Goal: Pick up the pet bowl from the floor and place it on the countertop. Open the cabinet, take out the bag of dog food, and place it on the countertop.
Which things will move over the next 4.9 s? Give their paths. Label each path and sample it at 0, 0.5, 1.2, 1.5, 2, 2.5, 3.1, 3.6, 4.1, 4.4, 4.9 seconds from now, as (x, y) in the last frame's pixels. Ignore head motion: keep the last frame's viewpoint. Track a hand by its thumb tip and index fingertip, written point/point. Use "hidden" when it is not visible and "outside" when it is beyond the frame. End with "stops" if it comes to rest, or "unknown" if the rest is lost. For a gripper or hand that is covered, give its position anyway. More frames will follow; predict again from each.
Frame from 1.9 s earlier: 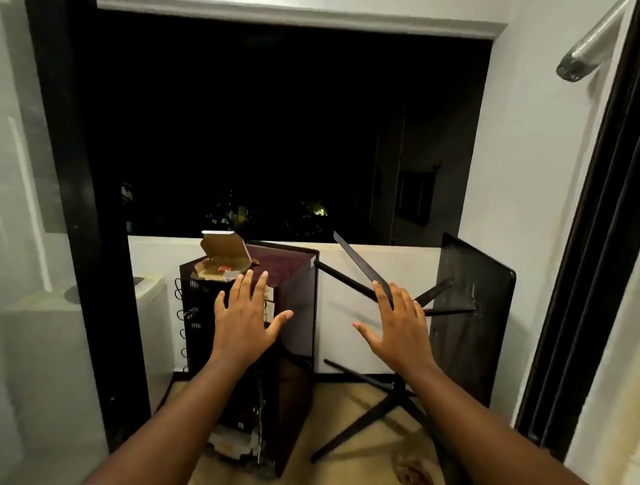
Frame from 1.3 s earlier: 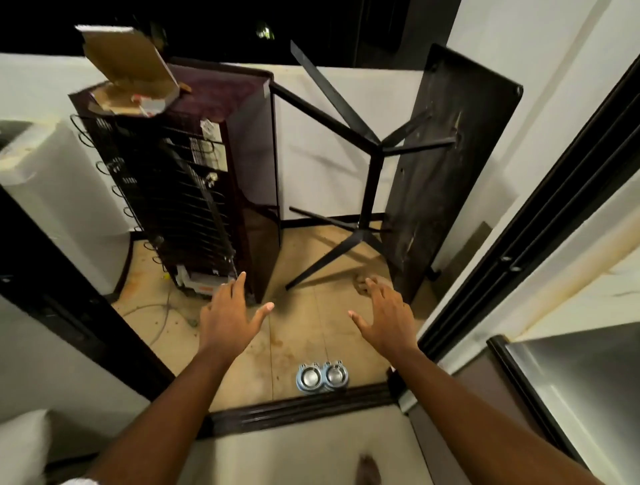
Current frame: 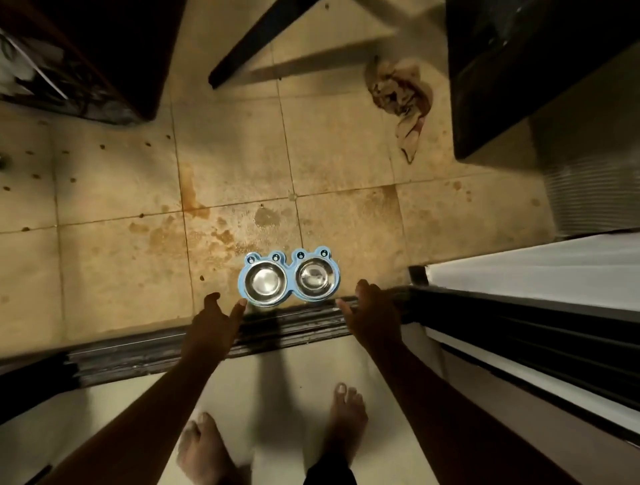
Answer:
steel pet bowl: (265, 282) (262, 282) (120, 362) hidden hidden hidden hidden hidden hidden hidden hidden
steel pet bowl: (315, 277) (316, 278) (389, 381) hidden hidden hidden hidden hidden hidden hidden hidden
left hand: (246, 296)/(219, 295) (253, 293)/(238, 287) (5, 416)/outside unknown
right hand: (335, 305)/(354, 300) (332, 283)/(342, 276) (464, 408)/(456, 420) unknown

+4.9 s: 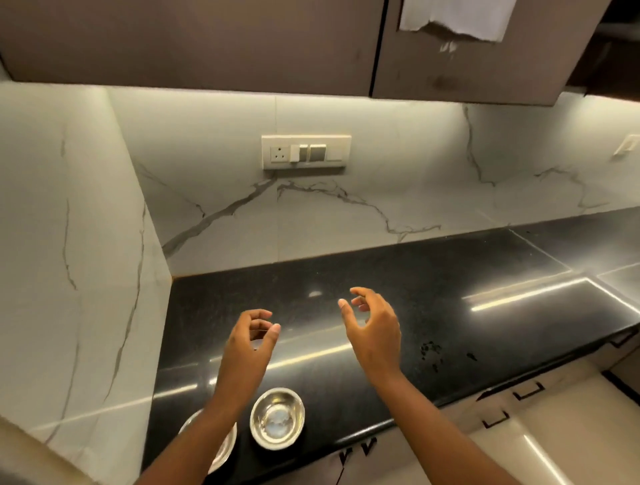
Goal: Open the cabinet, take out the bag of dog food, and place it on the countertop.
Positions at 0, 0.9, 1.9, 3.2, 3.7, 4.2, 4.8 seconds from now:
brown cabinet door with paper sheet: (480, 50) outside outside outside outside stops
left hand: (276, 328)/(271, 318) (400, 94)/(394, 96) outside/(621, 139) outside outside (532, 49)/(502, 27) (426, 43)/(375, 11)
right hand: (343, 302)/(351, 293) (439, 108)/(449, 81) (615, 151)/(639, 99) outside outside (545, 81)/(558, 53) (419, 41)/outside

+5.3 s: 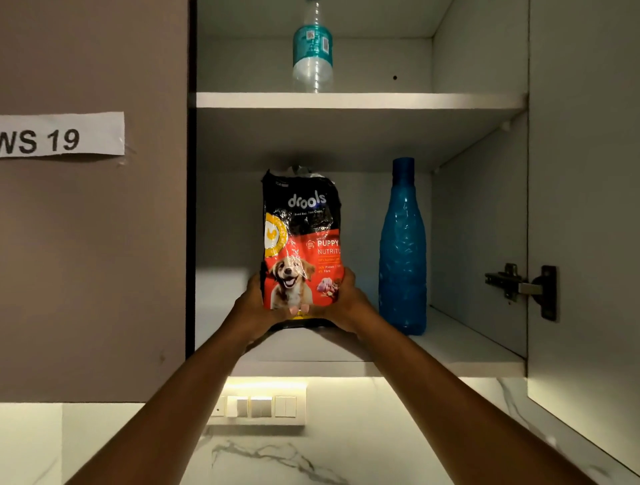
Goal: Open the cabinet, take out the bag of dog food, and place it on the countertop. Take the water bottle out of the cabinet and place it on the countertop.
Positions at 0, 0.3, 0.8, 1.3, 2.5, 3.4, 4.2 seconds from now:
black and red dog food bag: (301, 248) (298, 248) (285, 248) (200, 480) outside outside outside
left hand: (300, 314)/(274, 274) (292, 323)/(264, 282) (268, 380)/(230, 300) outside outside outside (318, 309)/(320, 291)
right hand: (299, 310)/(338, 271) (294, 317)/(337, 273) (276, 373)/(345, 296) outside outside outside (387, 304)/(434, 264)

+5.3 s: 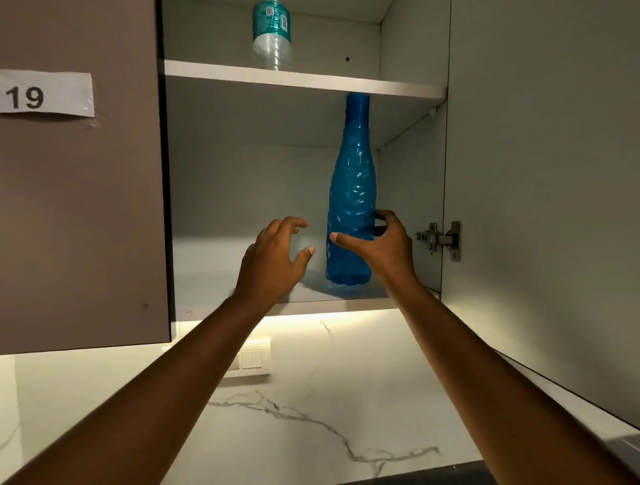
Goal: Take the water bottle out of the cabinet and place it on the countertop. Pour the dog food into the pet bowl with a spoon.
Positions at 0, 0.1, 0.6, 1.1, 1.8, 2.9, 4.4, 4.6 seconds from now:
blue plastic water bottle: (352, 195) (350, 190) (342, 289) outside outside outside stops
left hand: (313, 245)/(302, 221) (310, 247)/(298, 222) (285, 393)/(274, 345) outside outside outside outside outside
right hand: (336, 234)/(370, 211) (335, 235)/(370, 209) (323, 367)/(367, 315) outside outside outside outside outside

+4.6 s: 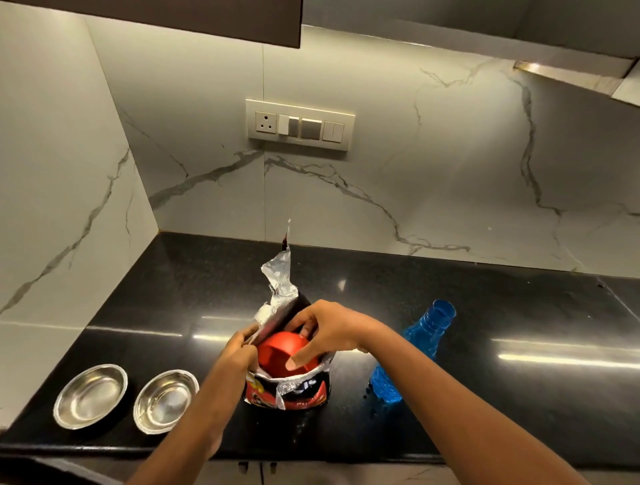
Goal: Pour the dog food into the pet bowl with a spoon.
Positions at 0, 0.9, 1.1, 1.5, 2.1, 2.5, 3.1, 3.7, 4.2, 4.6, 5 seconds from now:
red plastic scoop cup: (286, 354) (285, 338) (296, 329) (314, 319) (317, 302) (237, 279) (79, 340) (85, 376) (94, 360) (124, 298) (257, 259)
left hand: (259, 365)/(271, 330) (264, 362)/(279, 334) (269, 355)/(281, 331) (264, 327)/(252, 303) (235, 301)/(227, 284) (101, 296)/(121, 284) (3, 383)/(22, 378) (16, 391)/(42, 392) (12, 381)/(32, 376) (61, 323)/(89, 318) (190, 284)/(214, 276)
right hand: (292, 365)/(285, 331) (297, 334)/(306, 343) (317, 320)/(318, 325) (334, 309)/(332, 307) (343, 295)/(336, 292) (262, 278)/(256, 275) (88, 341)/(103, 325) (60, 397)/(86, 356) (60, 383)/(93, 340) (121, 298)/(150, 276) (279, 256)/(288, 246)

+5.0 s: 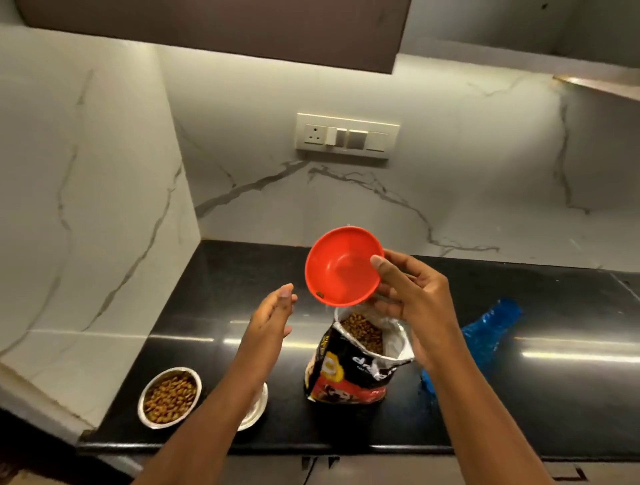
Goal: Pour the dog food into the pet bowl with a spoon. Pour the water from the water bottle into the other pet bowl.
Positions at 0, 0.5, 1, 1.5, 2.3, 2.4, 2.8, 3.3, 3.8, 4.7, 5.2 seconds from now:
blue plastic water bottle: (477, 343) (477, 343) (477, 343) (458, 351) (411, 409) (383, 423) (292, 449) (310, 462) (310, 460) stops
red plastic scoop cup: (344, 266) (371, 326) (366, 333) (362, 339) (362, 339) (362, 339) (362, 339) hidden hidden hidden hidden
left hand: (288, 291)/(297, 283) (344, 268)/(337, 260) (435, 289)/(427, 268) (459, 357)/(448, 333) (379, 442)/(374, 402) (343, 452)/(340, 413) (229, 436)/(232, 419) (218, 421)/(211, 414) (215, 428)/(213, 410) stops
right hand: (375, 264)/(376, 254) (383, 310)/(388, 298) (499, 273)/(500, 260) (462, 376)/(471, 334) (388, 446)/(411, 395) (359, 463)/(384, 405) outside/(293, 415) outside/(302, 424) outside/(303, 419) stops

